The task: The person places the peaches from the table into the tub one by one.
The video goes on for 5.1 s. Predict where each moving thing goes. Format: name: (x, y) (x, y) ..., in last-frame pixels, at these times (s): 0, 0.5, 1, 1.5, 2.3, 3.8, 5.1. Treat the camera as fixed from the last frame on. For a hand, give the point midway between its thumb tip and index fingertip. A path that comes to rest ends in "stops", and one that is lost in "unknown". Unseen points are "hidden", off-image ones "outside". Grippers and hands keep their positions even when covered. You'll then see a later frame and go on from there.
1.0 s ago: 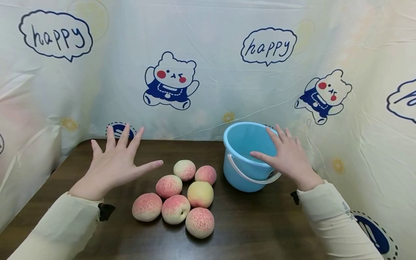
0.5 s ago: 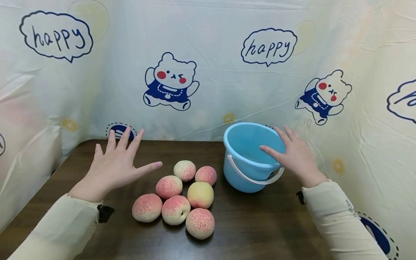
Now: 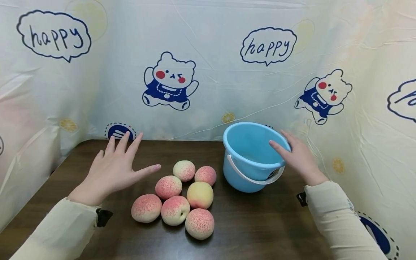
left hand: (144, 149) (144, 155) (148, 162) (151, 169) (152, 181) (154, 204) (148, 209)
right hand: (271, 136) (273, 137) (276, 139) (277, 142) stops

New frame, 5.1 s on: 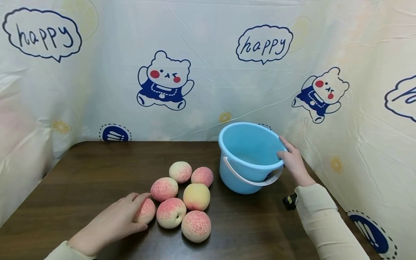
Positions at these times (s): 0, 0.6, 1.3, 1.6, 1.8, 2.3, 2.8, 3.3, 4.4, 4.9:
pink speckled peach: (144, 211) (143, 203) (146, 198) (148, 195) (151, 192) (160, 189) (172, 184) (182, 176) (200, 155) (209, 150)
left hand: (143, 213) (142, 205) (145, 199) (147, 195) (149, 191) (159, 188) (169, 183) (178, 175) (198, 154) (207, 149)

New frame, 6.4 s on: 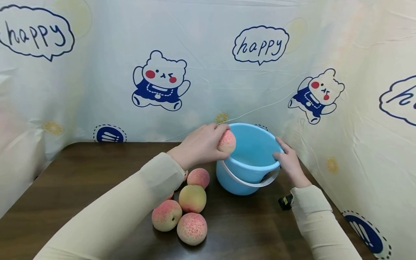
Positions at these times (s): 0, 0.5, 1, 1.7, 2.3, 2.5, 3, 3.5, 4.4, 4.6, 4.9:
pink speckled peach: (226, 142) (236, 140) (240, 140) (246, 140) (244, 140) (245, 140) (246, 140) hidden hidden hidden hidden
left hand: (224, 140) (232, 139) (237, 139) (242, 140) (241, 139) (241, 139) (243, 138) (237, 140) (220, 167) (218, 178) (212, 192)

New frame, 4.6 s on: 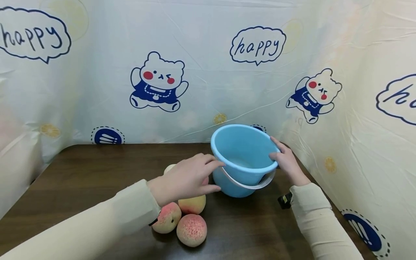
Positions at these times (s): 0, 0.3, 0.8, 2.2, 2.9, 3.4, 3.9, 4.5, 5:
pink speckled peach: (192, 230) (192, 230) (192, 230) (192, 230) (192, 230) (196, 234) (196, 235) (199, 235) (202, 232)
left hand: (217, 178) (211, 193) (206, 199) (199, 227) (198, 236) (195, 242) (193, 241) (197, 239) (200, 236)

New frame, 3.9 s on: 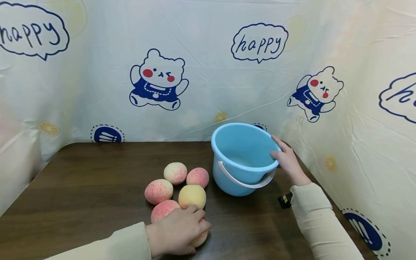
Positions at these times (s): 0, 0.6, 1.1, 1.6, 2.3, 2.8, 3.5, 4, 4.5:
pink speckled peach: (198, 235) (200, 235) (203, 232) (206, 227) (211, 217) (215, 211) (221, 205) (224, 195) (228, 186)
left hand: (193, 240) (198, 238) (201, 235) (204, 230) (208, 218) (213, 213) (217, 205) (222, 196) (225, 188)

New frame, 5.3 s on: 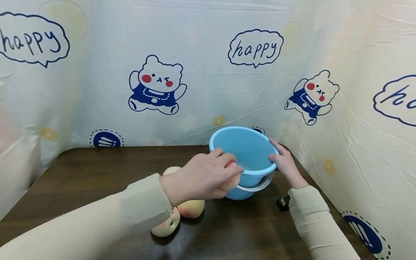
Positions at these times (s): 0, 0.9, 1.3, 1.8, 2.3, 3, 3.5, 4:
pink speckled peach: (229, 178) (228, 159) (230, 155) (233, 149) (237, 146) (242, 142) (247, 143) (246, 143)
left hand: (228, 180) (228, 162) (230, 157) (232, 151) (237, 149) (242, 144) (247, 144) (246, 144)

